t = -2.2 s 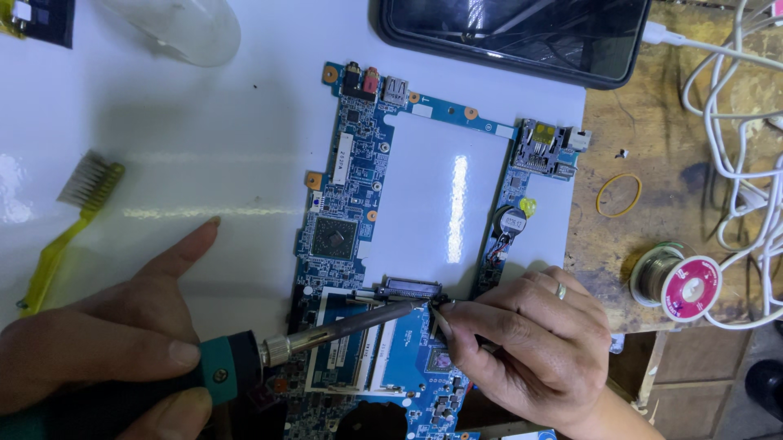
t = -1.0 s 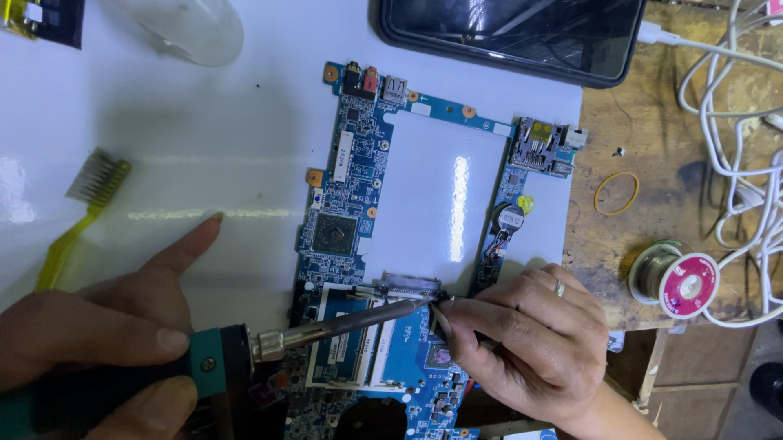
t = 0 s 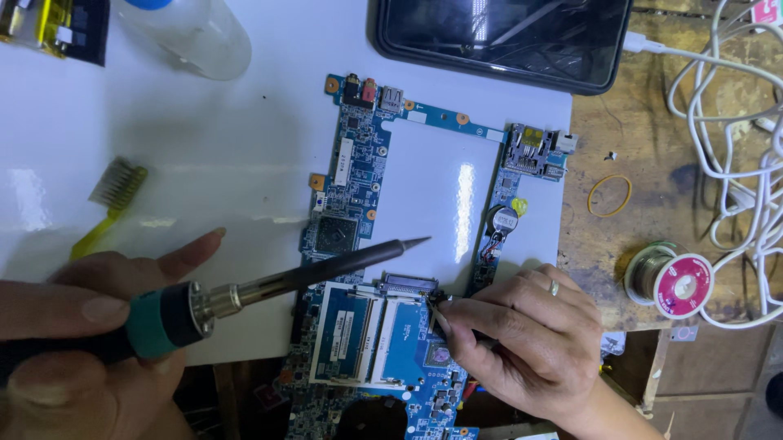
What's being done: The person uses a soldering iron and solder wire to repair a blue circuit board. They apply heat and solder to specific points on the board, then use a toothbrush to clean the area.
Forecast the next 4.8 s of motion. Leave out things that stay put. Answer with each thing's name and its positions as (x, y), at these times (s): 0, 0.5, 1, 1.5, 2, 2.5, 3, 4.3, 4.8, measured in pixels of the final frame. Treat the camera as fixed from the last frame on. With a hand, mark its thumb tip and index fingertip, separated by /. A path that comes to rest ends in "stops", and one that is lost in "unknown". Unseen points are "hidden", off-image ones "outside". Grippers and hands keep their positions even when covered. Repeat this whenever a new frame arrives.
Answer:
soldering iron with teal and black handle: (175, 315) (174, 301) (180, 308) (210, 322) (234, 337) stops
left hand: (82, 342)/(125, 315) (106, 305)/(154, 285) (98, 315)/(144, 281) (153, 324)/(142, 309) (209, 337)/(187, 323) (208, 336)/(182, 322) (209, 333)/(186, 320) (214, 335)/(189, 321) (214, 336)/(188, 319)

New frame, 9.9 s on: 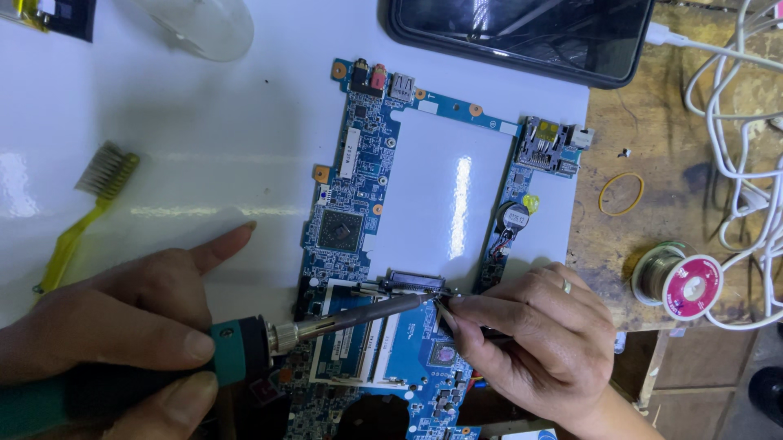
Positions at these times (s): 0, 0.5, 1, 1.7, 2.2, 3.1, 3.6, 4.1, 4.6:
left hand: (220, 345)/(194, 335) (222, 343)/(195, 335) (225, 344)/(192, 332) (203, 332)/(179, 315) (211, 332)/(191, 322) (214, 336)/(189, 318) (213, 338)/(192, 323) (222, 337)/(191, 338) (216, 343)/(184, 329)

